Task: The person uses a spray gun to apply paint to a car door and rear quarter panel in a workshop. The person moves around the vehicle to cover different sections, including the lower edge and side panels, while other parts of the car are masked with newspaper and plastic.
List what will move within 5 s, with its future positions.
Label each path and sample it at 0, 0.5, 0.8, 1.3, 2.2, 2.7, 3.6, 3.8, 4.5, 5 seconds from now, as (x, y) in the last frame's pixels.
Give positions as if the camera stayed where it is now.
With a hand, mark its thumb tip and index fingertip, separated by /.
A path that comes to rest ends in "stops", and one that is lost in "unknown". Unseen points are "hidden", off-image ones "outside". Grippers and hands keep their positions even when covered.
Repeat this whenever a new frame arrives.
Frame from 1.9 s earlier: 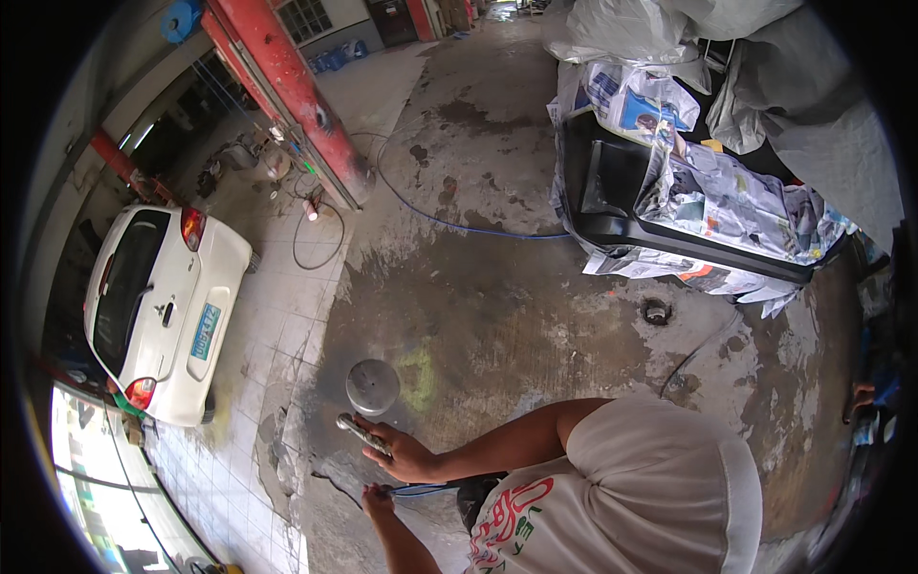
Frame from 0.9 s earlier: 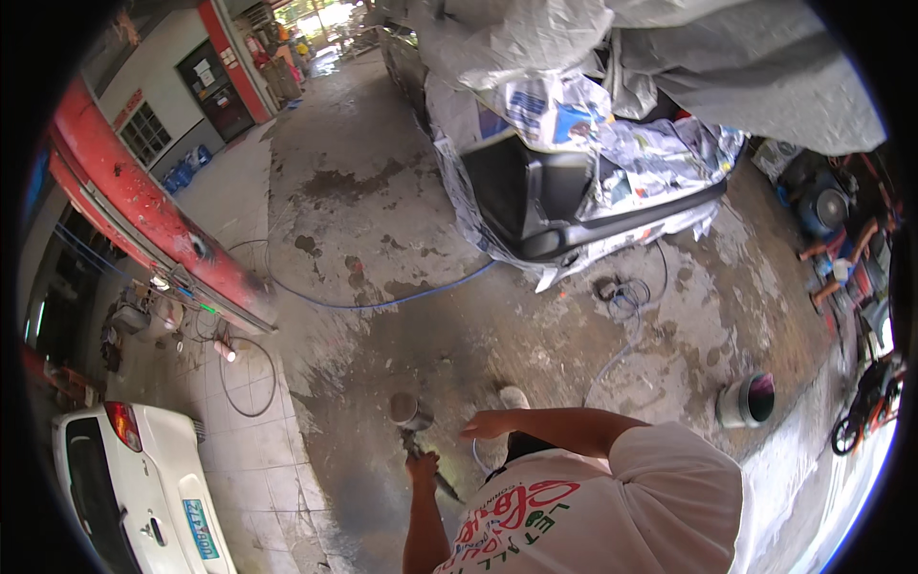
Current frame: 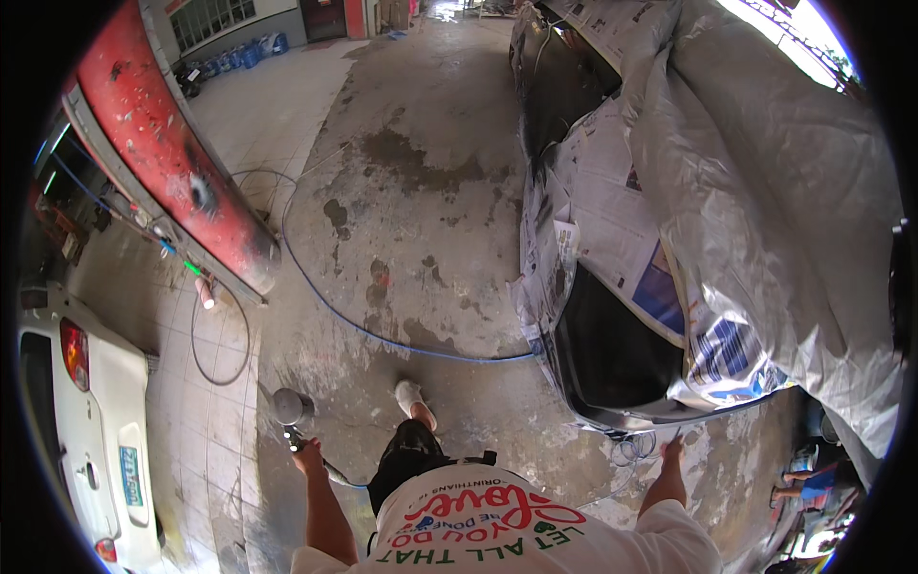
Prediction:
metal spray gun with paint cup: (291, 425) (308, 219) (347, 136) (356, 77) (398, 13) (434, 19) (416, 48) (422, 61) (489, 119) (492, 137)
blue air hose: (349, 484) (330, 331) (302, 208) (291, 163) (369, 77) (381, 92) (396, 88) (356, 102) (497, 141) (497, 141)
left hand: (307, 441)/(308, 438) (309, 240)/(313, 239) (355, 157)/(353, 155) (355, 94)/(354, 95) (383, 45)/(382, 47) (413, 41)/(415, 40) (406, 48)/(404, 51) (412, 56)/(410, 59) (461, 114)/(464, 122) (456, 124)/(460, 130)
right hand: (679, 430)/(666, 443) (486, 361)/(490, 376) (386, 160)/(390, 166) (340, 82)/(349, 75) (386, 15)/(396, 10) (428, 16)/(437, 17) (419, 43)/(419, 48) (426, 56)/(425, 62) (490, 116)/(489, 121) (492, 136)/(491, 142)

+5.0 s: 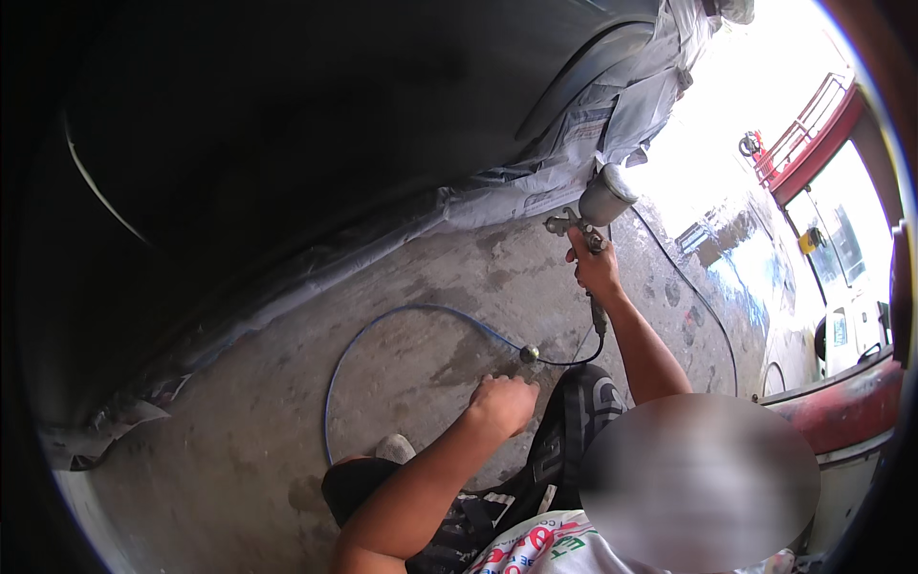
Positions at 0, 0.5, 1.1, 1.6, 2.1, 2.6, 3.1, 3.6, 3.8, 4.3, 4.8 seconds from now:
metal spray gun with paint cup: (591, 218) (610, 201) (587, 207) (640, 180) (588, 191) (624, 174) (517, 219) (612, 189) (465, 263) (422, 247) (434, 241)
left hand: (521, 413)/(522, 392) (518, 409)/(523, 393) (519, 404)/(526, 384) (523, 398)/(527, 382) (519, 393)/(523, 379) (512, 397)/(513, 383) (504, 442)/(497, 428) (415, 461)/(415, 440) (407, 409)/(403, 391) (420, 386)/(418, 373) (437, 393)/(435, 378)
right hand: (571, 231)/(569, 238) (584, 211)/(585, 221) (563, 231)/(571, 246) (615, 191)/(615, 208) (563, 218)/(575, 236) (596, 191)/(602, 212) (487, 262)/(494, 265) (575, 208)/(580, 232) (429, 296)/(446, 306) (391, 294)/(413, 311) (394, 279)/(411, 296)

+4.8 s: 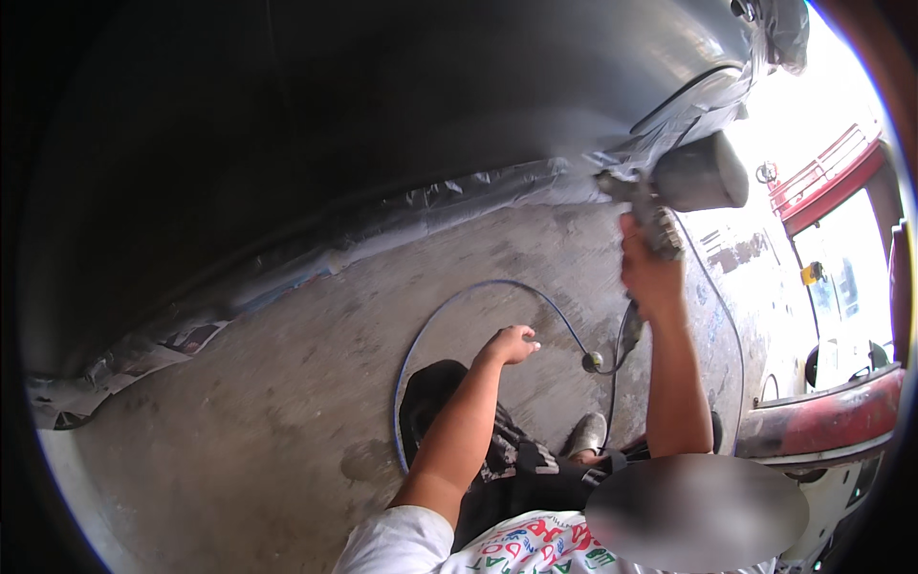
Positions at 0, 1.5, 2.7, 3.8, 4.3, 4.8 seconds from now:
metal spray gun with paint cup: (664, 194) (680, 191) (185, 377) (106, 438) (46, 371) (60, 432)
blue air hose: (499, 281) (499, 281) (499, 281) (499, 281) outside outside
left hand: (538, 347)/(530, 334) (581, 540)/(571, 531) outside (217, 573)/(196, 535) outside outside
right hand: (621, 216)/(623, 234) (613, 242)/(628, 200) (183, 398)/(198, 398) (113, 452)/(122, 451) (66, 395)/(77, 405) (68, 449)/(72, 436)

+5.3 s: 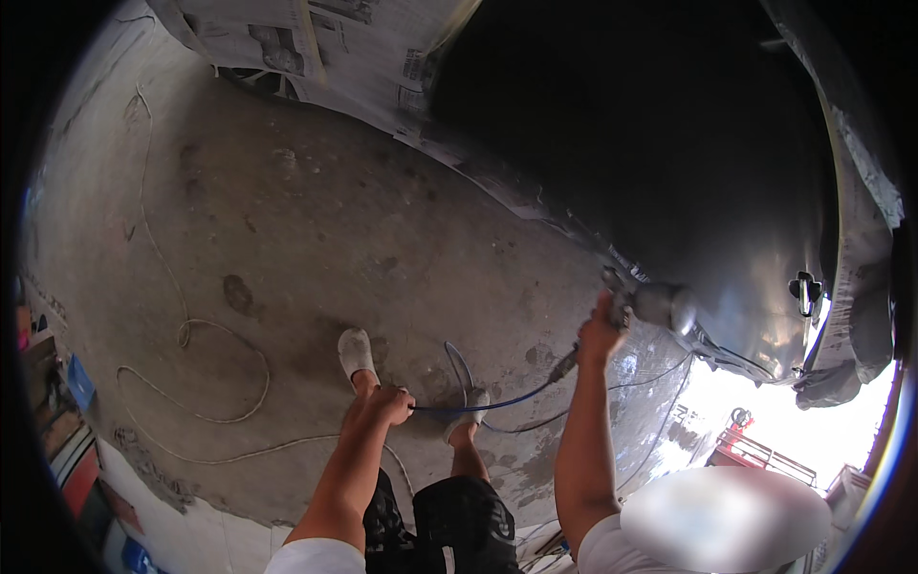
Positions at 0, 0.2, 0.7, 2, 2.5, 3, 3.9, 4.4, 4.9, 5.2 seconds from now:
metal spray gun with paint cup: (637, 303) (668, 339) (578, 260) (480, 237) (520, 245) (498, 208) (548, 238) (581, 285) (601, 277) (604, 302)
blue air hose: (473, 408) (477, 405) (445, 408) (312, 368) (365, 392) (330, 381) (349, 383) (399, 408) (411, 400) (426, 408)
left hand: (411, 412)/(410, 407) (410, 397)/(411, 393) (381, 406)/(382, 399) (284, 412)/(288, 407) (310, 393)/(311, 388) (296, 407)/(295, 399) (307, 404)/(308, 396) (351, 401)/(351, 395) (366, 407)/(364, 396) (375, 400)/(374, 396)
right hand: (606, 292)/(604, 298) (636, 315)/(658, 316) (537, 262)/(544, 265) (475, 231)/(453, 236) (494, 236)/(500, 238) (471, 214)/(466, 208) (523, 238)/(507, 239) (562, 270)/(562, 269) (580, 271)/(571, 270) (587, 288)/(590, 290)

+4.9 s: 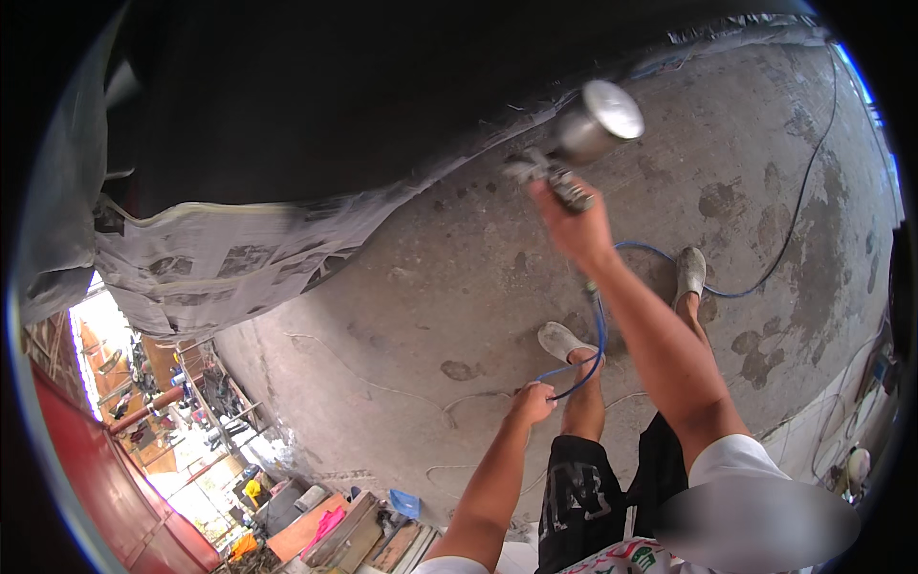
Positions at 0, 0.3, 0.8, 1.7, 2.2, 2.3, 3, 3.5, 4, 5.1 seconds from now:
metal spray gun with paint cup: (567, 155) (629, 149) (624, 138) (717, 108) (739, 97) (747, 92) (769, 91) (817, 78) hidden hidden
blue air hose: (594, 367) (611, 365) (618, 346) (668, 336) (674, 353) (666, 356) (700, 341) (774, 277) (790, 302) (832, 236)
left hand: (554, 402)/(551, 393) (559, 391)/(559, 387) (561, 392)/(558, 385) (613, 371)/(610, 364) (651, 354)/(648, 347) (648, 362)/(645, 355) (673, 341)/(670, 335) (754, 303)/(749, 297) (779, 310)/(774, 303) (827, 258)/(819, 255)
right hand: (532, 189)/(536, 189) (592, 164)/(605, 154) (599, 168)/(599, 176) (696, 127)/(691, 129) (736, 116)/(718, 103) (759, 122)/(733, 109) (762, 103)/(754, 95) (809, 82)/(804, 84) unknown

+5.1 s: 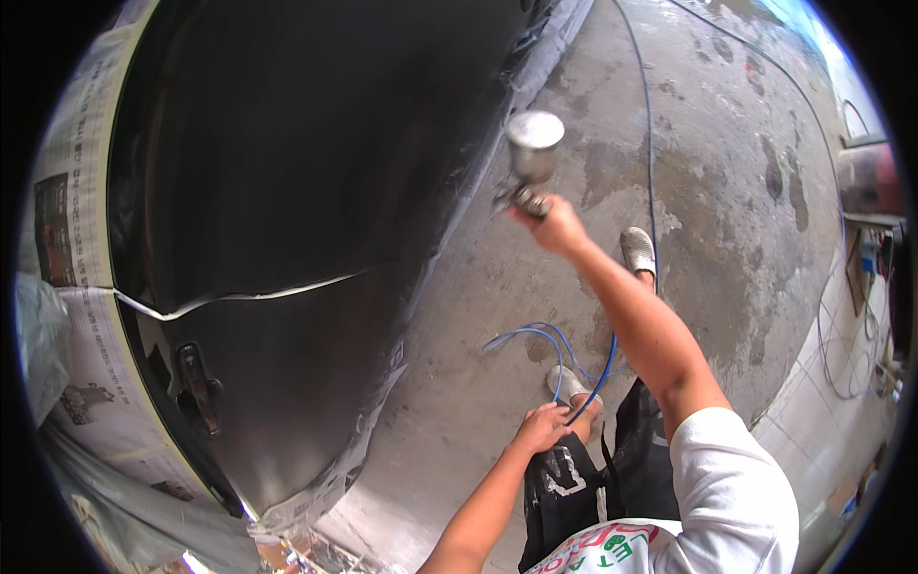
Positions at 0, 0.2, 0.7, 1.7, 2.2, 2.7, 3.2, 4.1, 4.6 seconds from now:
metal spray gun with paint cup: (528, 179) (537, 147) (498, 152) (593, 43) (559, 26) outside outside outside hidden
blue air hose: (602, 377) (625, 369) (638, 360) (650, 305) (669, 295) (700, 227) (732, 197) (759, 116) (789, 208)
left hand: (568, 430)/(569, 423) (591, 394)/(591, 386) (605, 381)/(603, 374) (622, 354)/(618, 349) (639, 310)/(638, 305) (673, 240)/(671, 237) (706, 245)/(703, 241) (709, 106)/(699, 103) (744, 218)/(731, 207)
right hand: (509, 213)/(519, 205) (519, 177)/(525, 157) (494, 196)/(496, 190) (575, 61)/(576, 64) (566, 46)/(561, 48) outside outside outside unknown

